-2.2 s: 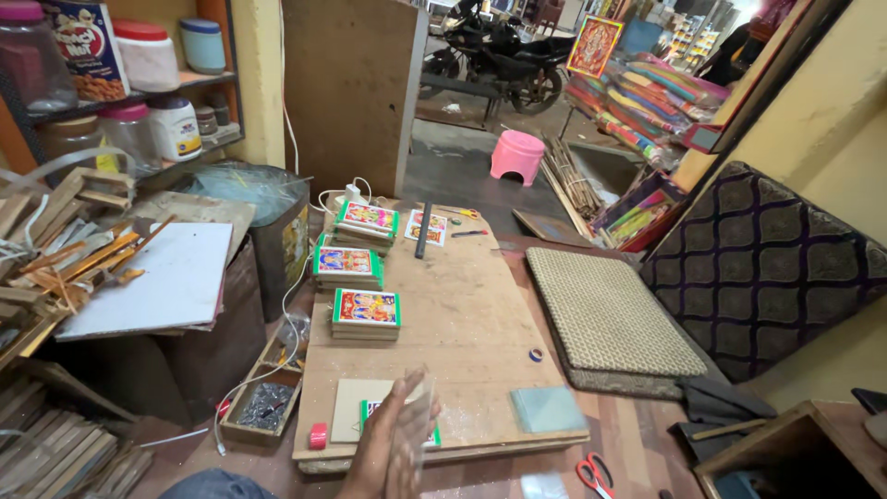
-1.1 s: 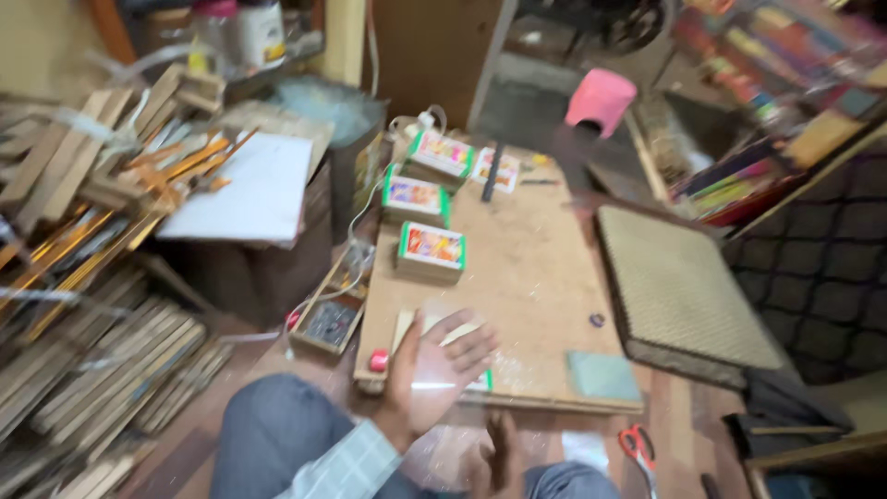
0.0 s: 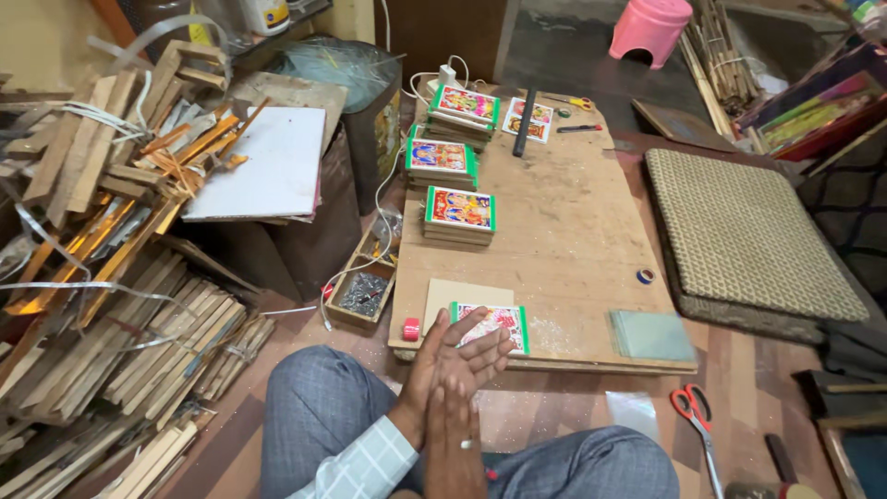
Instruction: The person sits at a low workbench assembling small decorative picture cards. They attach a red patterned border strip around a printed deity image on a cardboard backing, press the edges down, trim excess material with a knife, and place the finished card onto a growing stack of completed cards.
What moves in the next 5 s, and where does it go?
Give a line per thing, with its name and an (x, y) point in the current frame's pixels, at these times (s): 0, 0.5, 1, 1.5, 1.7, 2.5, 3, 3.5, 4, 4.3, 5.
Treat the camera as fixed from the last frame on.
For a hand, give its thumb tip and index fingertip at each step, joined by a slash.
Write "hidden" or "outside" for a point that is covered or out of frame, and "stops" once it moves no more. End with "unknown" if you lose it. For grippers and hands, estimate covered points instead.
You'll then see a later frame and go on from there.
clear glass pane: (460, 367) (445, 367) (441, 372) (477, 367) (481, 341) (484, 334) (481, 329) stops
green-edged deity picture card: (496, 326) (496, 326) (496, 326) (496, 326) (496, 326) (496, 326) (474, 317) (475, 325) stops
red tape roll: (410, 328) (410, 328) (410, 328) (410, 328) (410, 328) (410, 328) (410, 328) (414, 325) (417, 321) (440, 332) (469, 367)
left hand: (441, 314)/(486, 313) (427, 310)/(471, 302) (414, 317)/(462, 308) (429, 329)/(454, 325) (465, 373)/(454, 332) (459, 364)/(463, 348) (453, 365)/(457, 353) (432, 344)/(426, 335) (428, 334)/(421, 326) (442, 347)/(443, 336) (469, 385)/(466, 358)
right hand: (432, 421)/(442, 374) (406, 436)/(430, 384) (415, 428)/(454, 357) (523, 394)/(524, 381) (539, 354)/(543, 339) (523, 370)/(526, 354) (517, 364)/(520, 350) (516, 361)/(518, 348) (513, 359)/(515, 345) (512, 356)/(520, 340) (493, 373)/(490, 365)

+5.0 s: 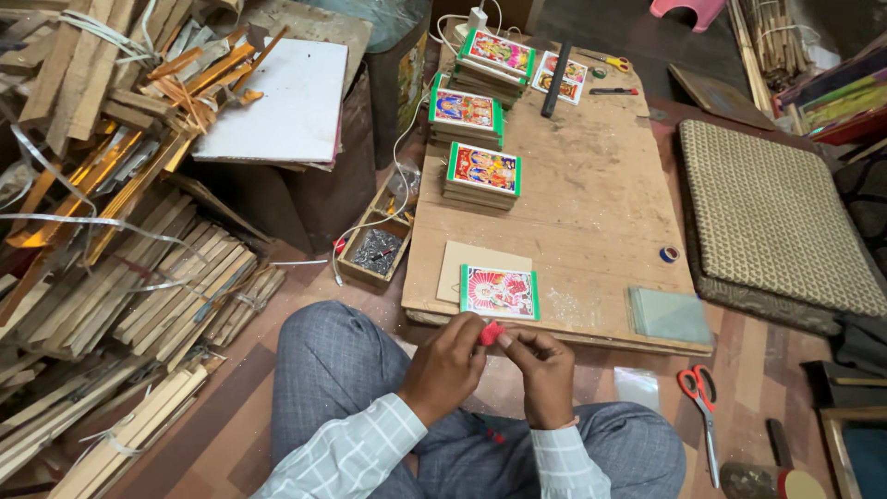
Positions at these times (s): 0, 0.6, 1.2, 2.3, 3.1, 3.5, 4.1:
red tape roll: (491, 334) (473, 341) (449, 330) (441, 333) (441, 334) hidden hidden
left hand: (482, 350)/(482, 324) (480, 350)/(468, 350) (465, 345)/(451, 350) (461, 349)/(457, 350) (464, 349)/(458, 350) (463, 344)/(457, 347) (462, 340)/(453, 323)
right hand: (506, 340)/(504, 331) (527, 349)/(529, 346) (546, 340)/(547, 339) (542, 346)/(544, 348) (544, 343)/(546, 350) (543, 342)/(545, 349) (541, 340)/(551, 335)

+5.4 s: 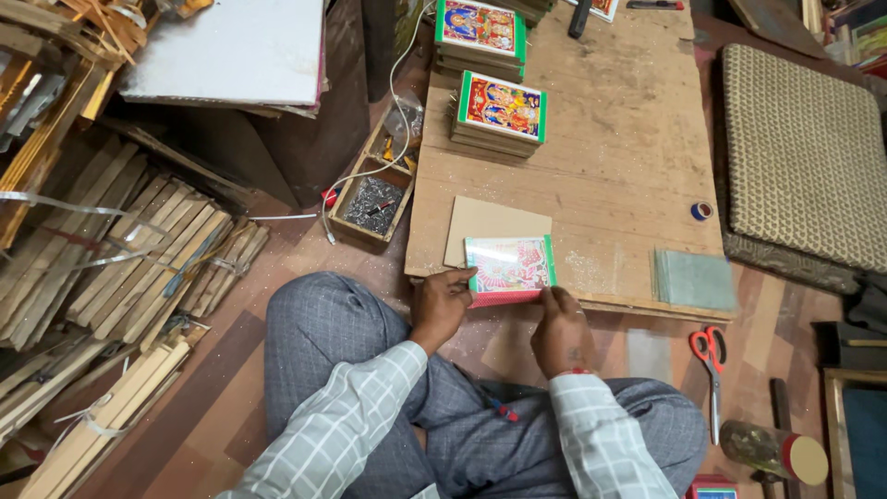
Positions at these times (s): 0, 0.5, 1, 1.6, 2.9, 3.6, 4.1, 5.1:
clear glass pane: (510, 265) (513, 263) (512, 267) (513, 267) (514, 256) (518, 259) (494, 252) (474, 234)
green-edged deity picture card: (510, 265) (513, 263) (512, 267) (513, 267) (514, 256) (518, 259) (494, 252) (474, 234)
left hand: (474, 293)/(474, 269) (486, 291)/(478, 266) (486, 299)/(490, 257) (486, 300)/(486, 256) (505, 237)/(493, 227) (491, 227)/(486, 234) (485, 211)/(484, 229) (544, 258)/(553, 249)
right hand: (547, 318)/(542, 289) (543, 292)/(543, 287) (547, 292)/(542, 272) (527, 294)/(538, 273) (540, 274)/(540, 265) (560, 251)/(558, 255) (523, 252)/(516, 237) (567, 265)/(567, 256)

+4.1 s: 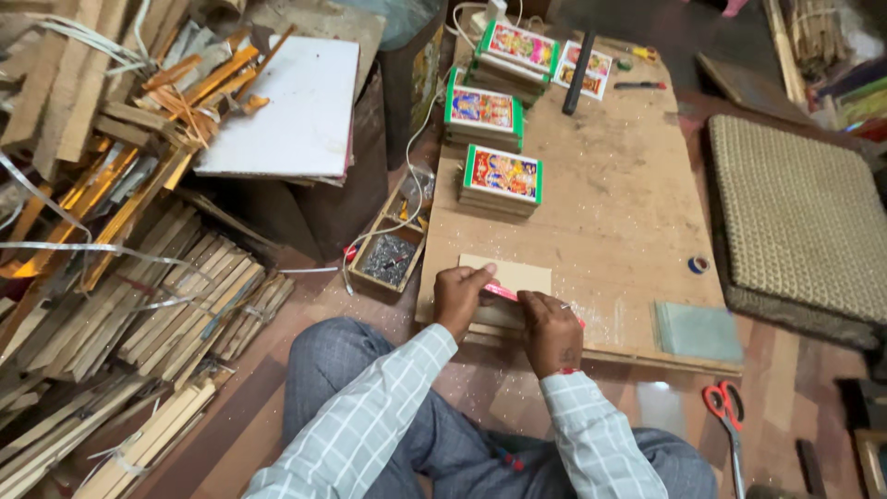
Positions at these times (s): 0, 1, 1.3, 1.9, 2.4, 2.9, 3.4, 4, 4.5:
clear glass pane: (500, 305) (482, 289) (478, 289) (519, 300) (515, 297) (511, 319) stops
green-edged deity picture card: (500, 305) (482, 289) (478, 289) (519, 300) (515, 297) (511, 319) stops
red tape roll: hidden (561, 313) (560, 314) (569, 308) (546, 342) (519, 380) (514, 379) (520, 367) hidden
left hand: (491, 267)/(492, 283) (549, 310)/(557, 302) (552, 312)/(554, 307) (493, 281)/(497, 279) (484, 267)/(492, 263) (504, 391)/(500, 382) (506, 411)/(513, 386) (471, 358)/(458, 357) (477, 359)/(468, 357)
right hand: (528, 305)/(520, 291) (574, 319)/(574, 310) (574, 319)/(567, 311) (560, 298)/(582, 292) (552, 311)/(549, 301) (533, 343)/(526, 344) (529, 342)/(523, 345) (535, 344)/(528, 346) (526, 370)/(533, 365)

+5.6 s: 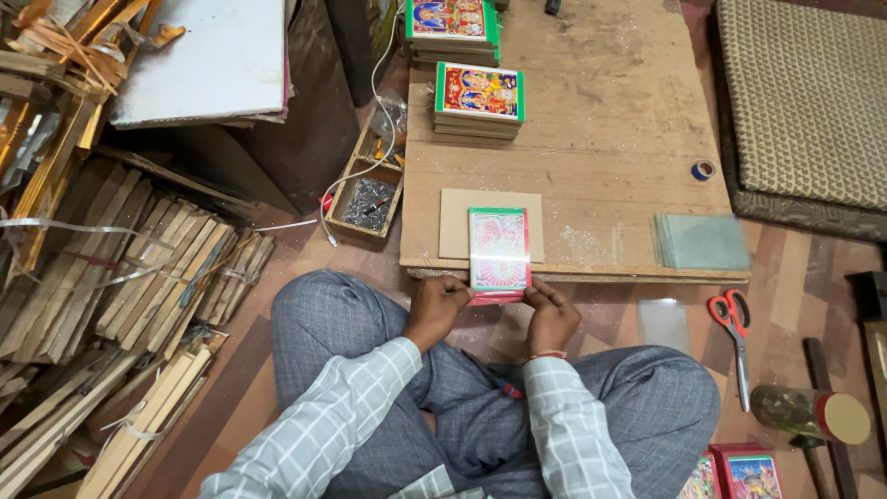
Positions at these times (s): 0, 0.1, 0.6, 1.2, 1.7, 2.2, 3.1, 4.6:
clear glass pane: (499, 249) (498, 249) (499, 248) (517, 233) (524, 229) (525, 232) (511, 225) (515, 237)
green-edged deity picture card: (499, 249) (498, 249) (499, 248) (517, 233) (524, 229) (525, 232) (511, 225) (515, 237)
red tape roll: hidden hidden hidden (516, 290) (535, 266) (555, 239) (553, 237) (563, 228)
dark knife with red end: (498, 380) (498, 380) (498, 380) (498, 380) (498, 380) (498, 380) (498, 380) (538, 265)
left hand: (471, 292)/(467, 296) (470, 292)/(468, 298) (472, 293)/(473, 300) (491, 276)/(482, 246) (526, 220)/(527, 212) (529, 216)/(520, 212) (491, 198)/(491, 200) (499, 207)/(497, 214)
right hand: (532, 289)/(536, 277) (519, 287)/(534, 276) (526, 284)/(537, 273) (532, 276)/(533, 272) (541, 232)/(540, 222) (542, 218)/(543, 221) (543, 208)/(543, 215) (547, 296)/(558, 267)

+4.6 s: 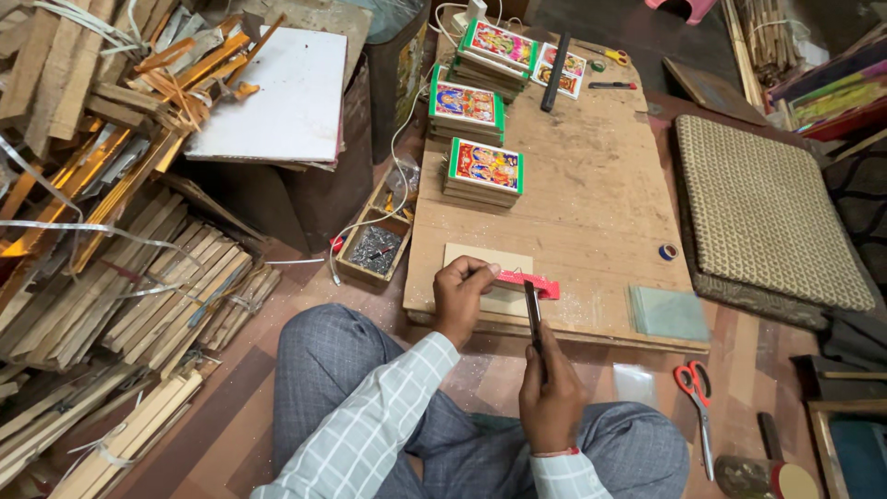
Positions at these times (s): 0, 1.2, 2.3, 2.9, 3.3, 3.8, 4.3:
dark knife with red end: (534, 319) (518, 310) (468, 425) stops
right hand: (534, 351)/(546, 325) (515, 349)/(527, 319) (530, 279)/(531, 276) (529, 272)/(529, 276) (524, 285)/(523, 273) (521, 280)/(522, 272) (521, 278)/(521, 270)

